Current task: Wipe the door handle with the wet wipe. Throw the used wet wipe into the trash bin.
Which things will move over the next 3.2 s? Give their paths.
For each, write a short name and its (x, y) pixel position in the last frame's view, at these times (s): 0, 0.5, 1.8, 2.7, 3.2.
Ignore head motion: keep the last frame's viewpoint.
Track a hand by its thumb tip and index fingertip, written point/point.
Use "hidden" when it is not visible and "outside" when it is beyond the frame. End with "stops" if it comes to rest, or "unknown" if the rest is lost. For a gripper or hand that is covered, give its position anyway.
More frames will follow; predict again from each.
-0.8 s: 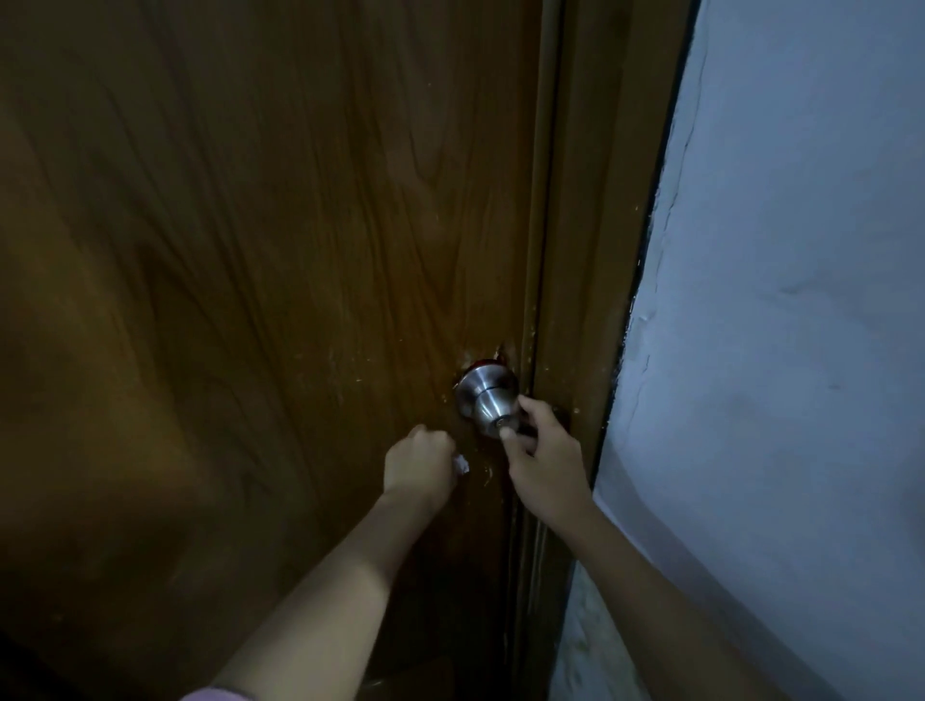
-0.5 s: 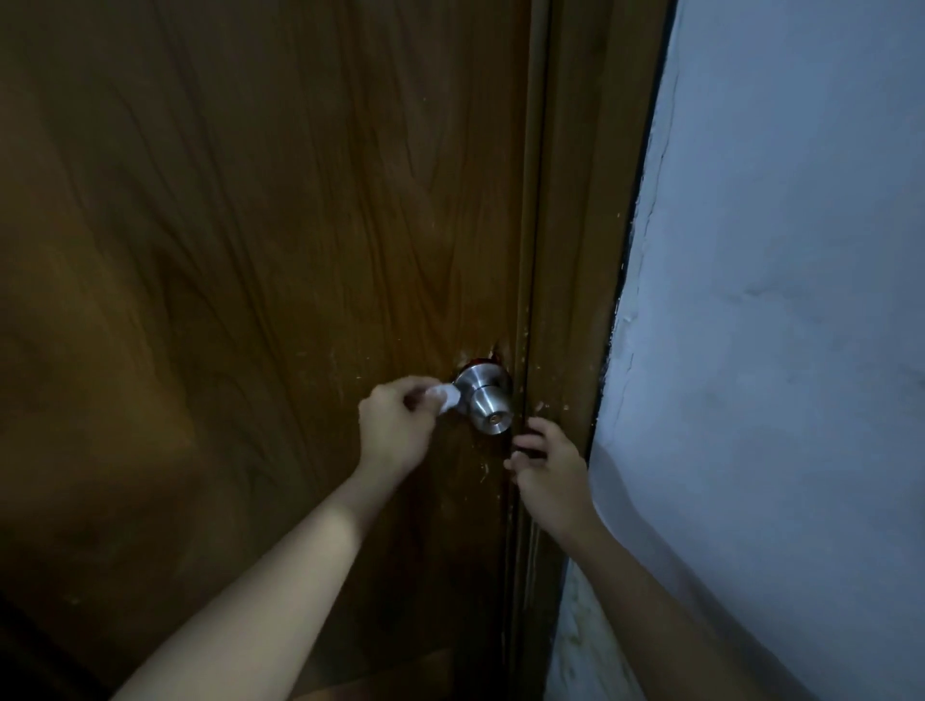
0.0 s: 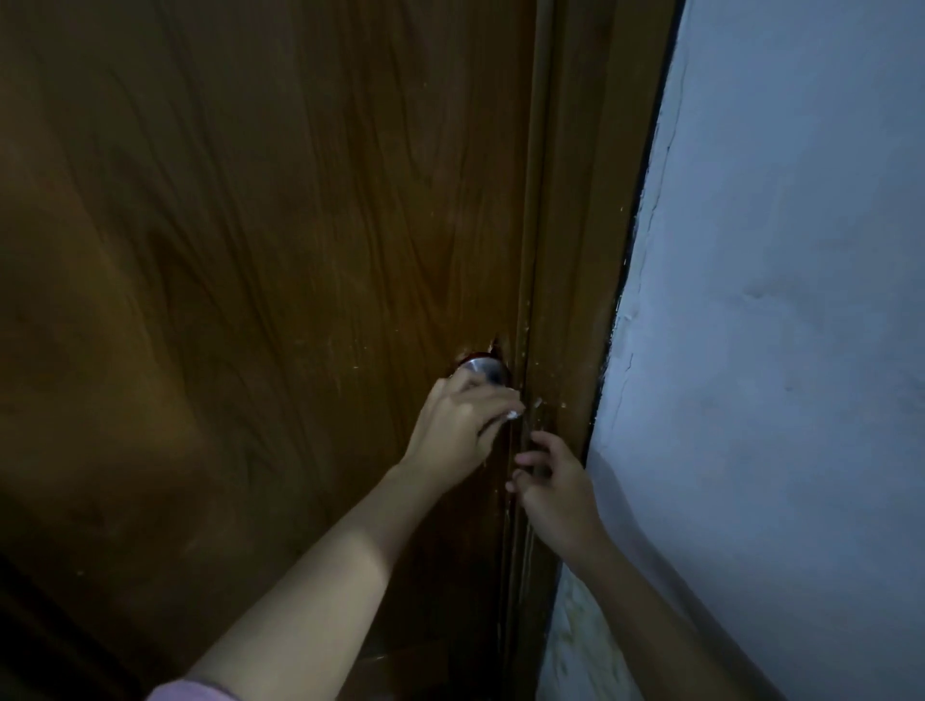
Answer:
white wet wipe: (512, 413) (493, 394) outside outside outside
left hand: (500, 411)/(520, 398) (483, 400)/(493, 376) outside outside outside
right hand: (515, 474)/(523, 429) (504, 474)/(513, 430) outside outside outside

